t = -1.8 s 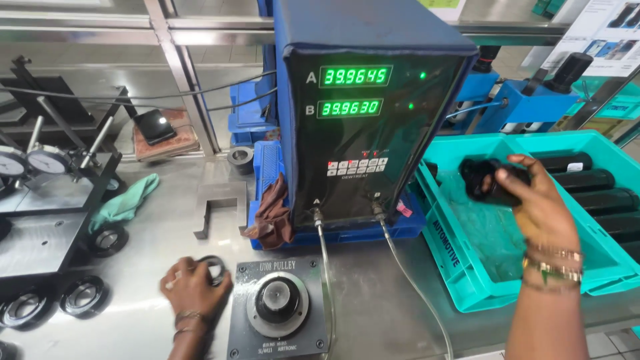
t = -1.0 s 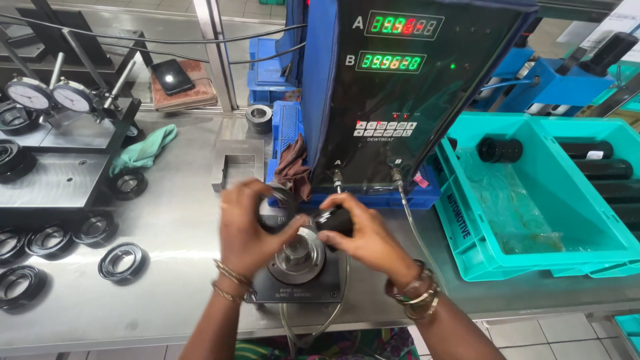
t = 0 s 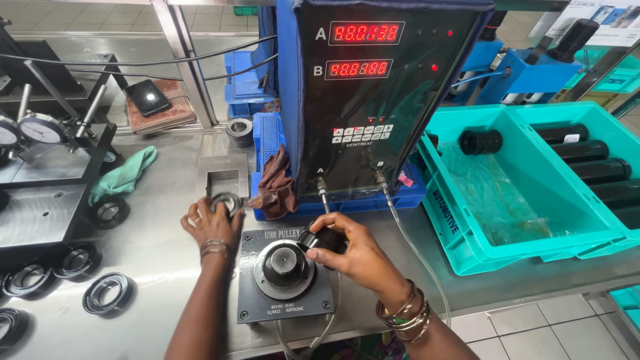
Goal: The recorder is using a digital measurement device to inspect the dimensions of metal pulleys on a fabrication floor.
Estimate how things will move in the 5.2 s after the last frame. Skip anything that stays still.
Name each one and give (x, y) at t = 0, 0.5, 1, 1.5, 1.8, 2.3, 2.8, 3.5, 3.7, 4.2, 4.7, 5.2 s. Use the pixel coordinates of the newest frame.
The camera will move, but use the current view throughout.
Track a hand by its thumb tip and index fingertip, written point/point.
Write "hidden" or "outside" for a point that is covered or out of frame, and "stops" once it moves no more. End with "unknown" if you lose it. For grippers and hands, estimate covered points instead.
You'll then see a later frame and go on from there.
black metal pulley: (226, 206) (106, 274) stops
black metal pulley: (284, 265) (284, 265) (284, 264) (225, 217) (229, 210) (222, 232) (151, 233) stops
black metal pulley: (318, 241) (333, 230) (335, 232) (287, 249) (282, 262) (284, 267) (286, 267) (276, 243) (228, 209) (226, 197) stops
black metal pulley: (334, 239) (349, 225) (350, 228) (308, 244) (281, 254) (321, 240) (350, 229) (332, 242) (288, 252) (283, 266) (292, 253) (285, 234)
left hand: (239, 213)/(227, 213) (277, 266)/(249, 243) (308, 288)/(290, 237) (245, 220)/(222, 213) (247, 219)/(233, 213) (241, 238)/(220, 233) (298, 275)/(275, 242) (297, 255)/(270, 223) (249, 210)/(226, 204) (244, 209)/(231, 193) (314, 309)/(294, 244) (307, 266)/(274, 217)
right hand: (308, 255)/(312, 233) (329, 236)/(337, 213) (331, 239)/(338, 217) (274, 282)/(266, 267) (279, 290)/(257, 282) (307, 253)/(310, 231) (340, 227)/(345, 216) (313, 250)/(319, 233) (273, 277)/(275, 261) (269, 289)/(274, 260) (459, 135)/(469, 129) (462, 151)/(486, 144)

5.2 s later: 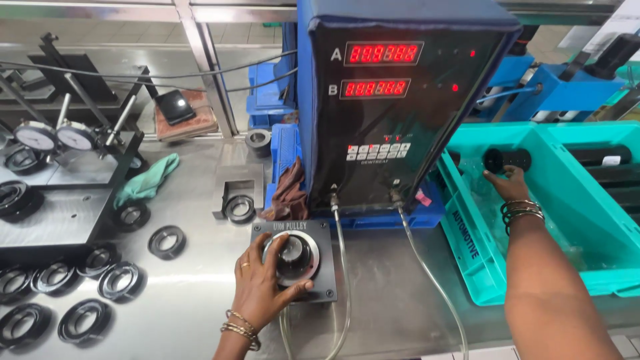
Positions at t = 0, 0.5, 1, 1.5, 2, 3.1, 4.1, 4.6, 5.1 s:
black metal pulley: (120, 281) (120, 281) (120, 281) (120, 281) (120, 281) (120, 281) (120, 281) (38, 317) (43, 319)
black metal pulley: (166, 242) (166, 242) (166, 242) (166, 242) (166, 242) (166, 242) (146, 248) (76, 282) (72, 280)
black metal pulley: (239, 208) (239, 208) (239, 208) (239, 208) (239, 208) (239, 208) (182, 251) (113, 287) (106, 288)
black metal pulley: (292, 253) (295, 246) (304, 245) (304, 246) (255, 244) (232, 283) hidden hidden (79, 330)
black metal pulley: hidden hidden hidden (467, 185) (409, 215) (291, 254) stops
black metal pulley: hidden hidden hidden hidden (424, 211) hidden (356, 252) stops
black metal pulley: hidden hidden hidden hidden (438, 208) hidden (364, 247) stops
black metal pulley: hidden hidden hidden hidden (451, 204) hidden (374, 242) stops
left hand: (313, 286)/(282, 235) (303, 278)/(286, 232) (307, 278)/(286, 231) (312, 275)/(280, 227) (285, 246)/(255, 222) (256, 300)/(258, 272) (208, 253)/(183, 249) (148, 285)/(118, 282) (311, 266)/(296, 239)
right hand: (482, 173)/(507, 166) (449, 189)/(448, 178) (445, 165)/(463, 156) (461, 172)/(459, 171) (434, 213)/(440, 190) (281, 277)/(272, 259) (359, 251)/(365, 237) (370, 249)/(375, 233) (368, 251)/(371, 237)

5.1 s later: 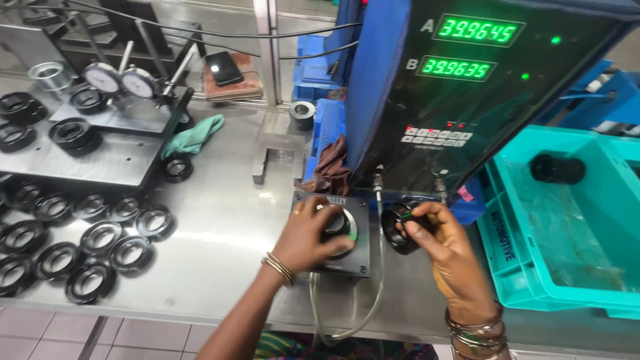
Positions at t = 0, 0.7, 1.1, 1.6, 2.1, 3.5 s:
black metal pulley: (331, 222) (335, 193) (270, 195) (279, 169) (210, 205) (210, 205)
black metal pulley: (399, 228) (368, 219) (323, 222) (329, 226) (329, 226) (271, 190)
black metal pulley: (411, 224) (384, 218) (382, 218) (380, 217) (389, 214) (329, 222)
black metal pulley: (423, 220) hidden hidden (382, 219) (391, 215) hidden
left hand: (348, 233)/(335, 205) (348, 217)/(333, 184) (285, 206)/(269, 197) (283, 184)/(274, 178) (337, 243)/(315, 208) (284, 204)/(274, 193)
right hand: (412, 225)/(416, 213) (364, 226)/(371, 209) (332, 246)/(301, 230) (366, 214)/(376, 203) (384, 209)/(396, 209) (327, 241)/(329, 212)

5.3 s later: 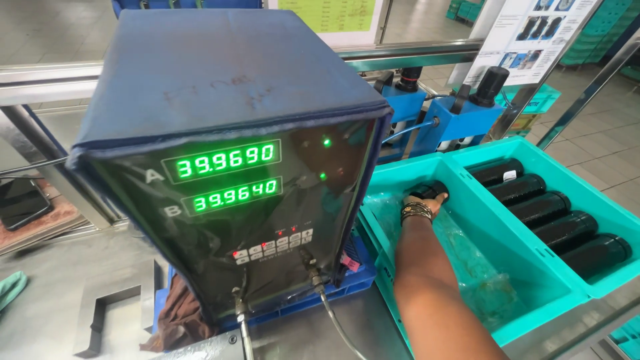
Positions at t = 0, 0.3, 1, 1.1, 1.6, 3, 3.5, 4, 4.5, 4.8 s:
black metal pulley: (422, 193) (428, 187) (295, 312) (250, 345) outside hidden hidden hidden hidden hidden
black metal pulley: hidden hidden (311, 308) (271, 330) outside outside outside outside outside outside
black metal pulley: hidden hidden (344, 264) (310, 275) hidden (272, 300) (293, 304) (288, 308) (267, 313) (253, 324)
right hand: (449, 191)/(440, 188) (453, 181)/(442, 184) (307, 319)/(312, 275) (250, 359)/(254, 307) outside outside/(234, 340) outside/(262, 338) outside/(255, 346) outside/(230, 345) outside

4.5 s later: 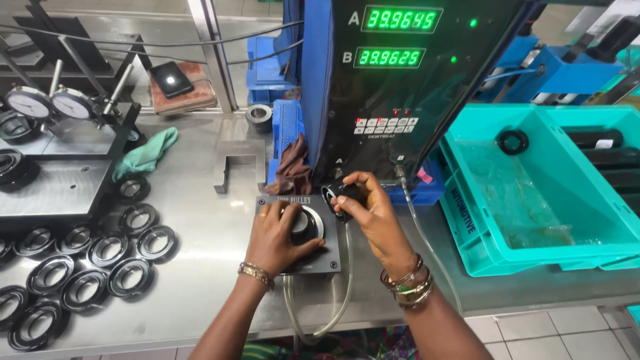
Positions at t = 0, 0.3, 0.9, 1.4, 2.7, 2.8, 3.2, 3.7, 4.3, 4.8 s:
black metal pulley: (298, 225) (279, 191) (236, 192) (204, 221) (136, 249) stops
black metal pulley: (345, 199) (332, 205) (285, 225) (283, 235) (223, 188) (218, 196) (237, 188) (236, 177) (239, 174) (212, 216)
black metal pulley: hidden hidden hidden (519, 144) (392, 190) (337, 193) (288, 215) (284, 222) (289, 229) (289, 229)
black metal pulley: hidden hidden hidden hidden (413, 192) (356, 200) (294, 214) (288, 221) (322, 195) (354, 206)
left hand: (321, 243)/(301, 206) (306, 203)/(275, 175) (249, 207)/(241, 196) (213, 224)/(200, 221) (250, 193)/(225, 186) (241, 197)/(220, 196) (252, 201)/(242, 192) (241, 201)/(232, 190) (260, 195)/(242, 177) (233, 221)/(217, 218)
right hand: (339, 197)/(343, 180) (316, 206)/(317, 191) (285, 241)/(274, 232) (511, 154)/(513, 148) (406, 194)/(414, 172) (342, 210)/(350, 188) (287, 239)/(265, 229) (285, 243)/(262, 239) (299, 198)/(300, 189) (354, 195)/(354, 187)

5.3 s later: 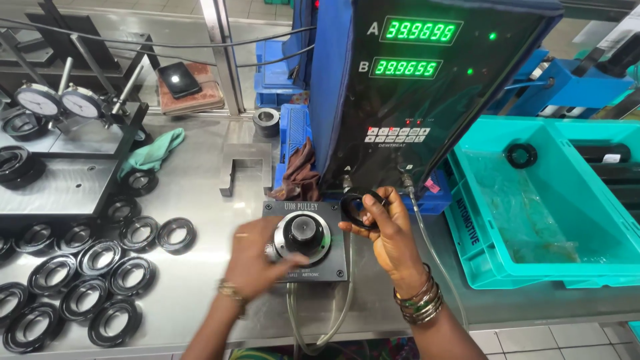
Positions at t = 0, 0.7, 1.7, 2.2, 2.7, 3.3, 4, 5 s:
black metal pulley: (303, 233) (273, 189) (245, 208) hidden hidden (213, 229) (213, 229) (156, 238)
black metal pulley: (362, 207) (317, 229) (288, 249) (281, 243) (273, 236) (262, 194) (251, 174) (198, 236)
black metal pulley: (520, 155) (520, 155) (520, 155) (514, 147) (469, 152) (491, 173) (303, 214) (301, 223)
black metal pulley: hidden hidden hidden hidden hidden (508, 170) (303, 208) (373, 206)
left hand: (296, 259)/(276, 216) (292, 198)/(265, 185) (248, 222)/(240, 212) unknown
right hand: (371, 200)/(373, 200) (310, 240)/(329, 235) (553, 142)/(553, 144) (503, 147)/(521, 153) (449, 149)/(454, 148) (510, 168)/(509, 142) (307, 231)/(283, 226) (372, 204)/(379, 188)

